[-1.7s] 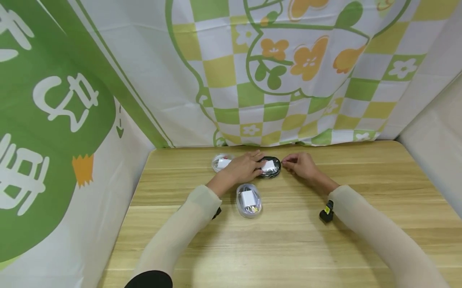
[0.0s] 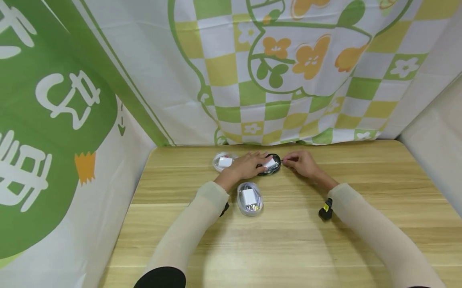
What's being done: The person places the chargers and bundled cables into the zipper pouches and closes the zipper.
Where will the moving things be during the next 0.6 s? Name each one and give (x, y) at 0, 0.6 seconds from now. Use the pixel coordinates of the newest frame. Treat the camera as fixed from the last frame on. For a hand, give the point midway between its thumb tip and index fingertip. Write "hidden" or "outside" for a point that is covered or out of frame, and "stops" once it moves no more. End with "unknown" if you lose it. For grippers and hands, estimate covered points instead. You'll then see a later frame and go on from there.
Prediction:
right hand: (275, 161) (272, 170)

